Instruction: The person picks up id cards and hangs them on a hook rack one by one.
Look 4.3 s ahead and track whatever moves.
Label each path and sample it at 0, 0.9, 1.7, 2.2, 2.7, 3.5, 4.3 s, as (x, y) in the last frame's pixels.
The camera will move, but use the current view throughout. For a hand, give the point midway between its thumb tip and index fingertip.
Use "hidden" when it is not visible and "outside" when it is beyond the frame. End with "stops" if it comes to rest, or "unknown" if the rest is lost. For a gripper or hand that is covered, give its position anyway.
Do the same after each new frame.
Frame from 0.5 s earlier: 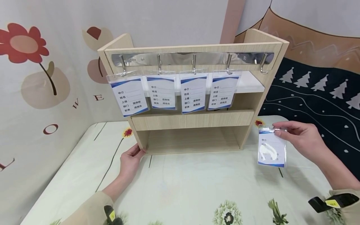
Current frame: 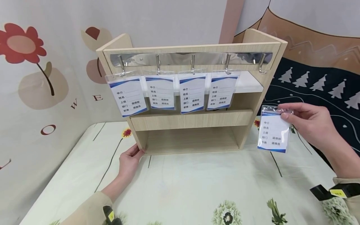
blue and white ID card in clear sleeve: (274, 129) (265, 101) (261, 96) (259, 95) (259, 95) (260, 95) (254, 92)
right hand: (277, 110) (270, 79) (266, 73) (265, 74) (264, 74) (263, 74) (260, 73)

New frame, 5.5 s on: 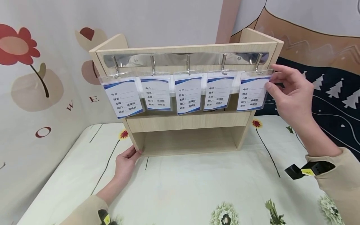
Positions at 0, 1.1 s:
right hand: (266, 74) (267, 106)

